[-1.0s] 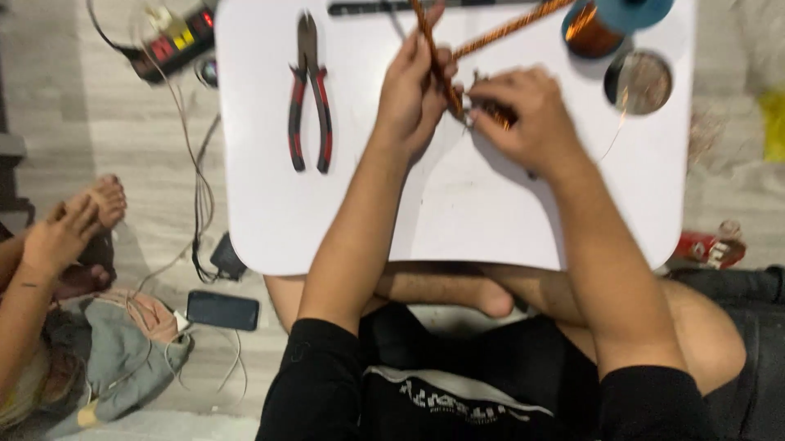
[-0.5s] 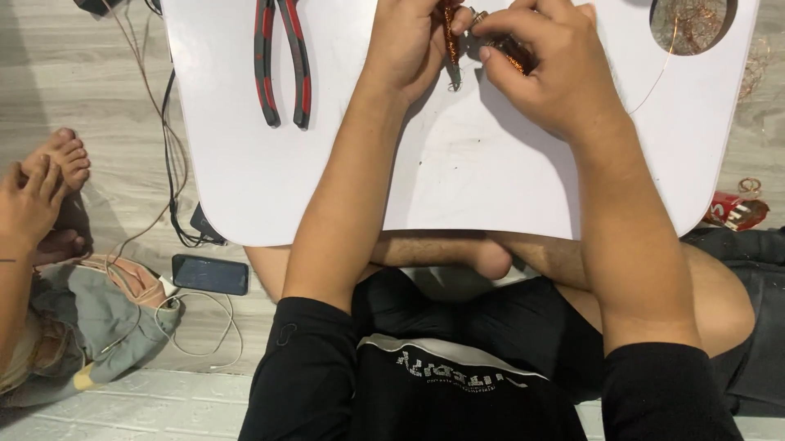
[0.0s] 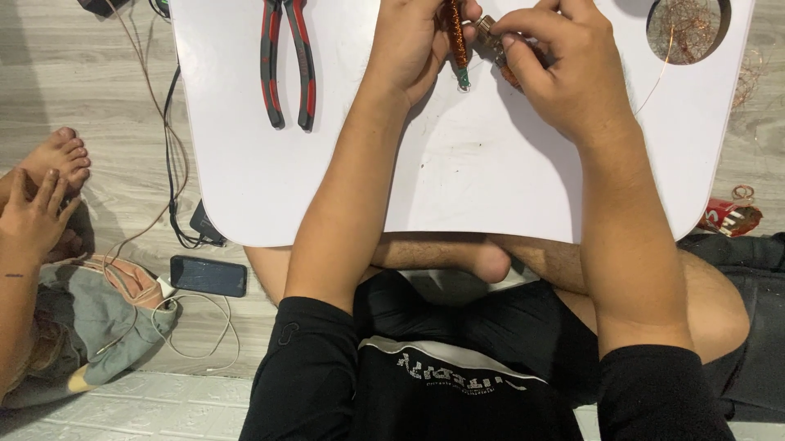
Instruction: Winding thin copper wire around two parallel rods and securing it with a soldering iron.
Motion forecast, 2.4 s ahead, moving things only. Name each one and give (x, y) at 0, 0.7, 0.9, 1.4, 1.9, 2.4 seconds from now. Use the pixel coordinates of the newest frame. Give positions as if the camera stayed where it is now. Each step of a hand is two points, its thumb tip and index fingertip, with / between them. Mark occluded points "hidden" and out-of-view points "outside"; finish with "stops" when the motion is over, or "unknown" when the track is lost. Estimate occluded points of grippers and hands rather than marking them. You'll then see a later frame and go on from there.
copper-wire-wrapped rod with green tip: (455, 29) (442, 41) (433, 47) (428, 51) stops
small copper wire coil with metal end: (510, 51) (519, 57) (518, 52) (513, 64) (514, 73) (523, 51)
left hand: outside outside/(442, 6) outside/(443, 1) outside outside outside
right hand: (512, 44)/(503, 29) (493, 75)/(505, 31) (508, 52)/(513, 16) (543, 25)/(532, 16) (494, 95)/(505, 56) (530, 47)/(526, 10)

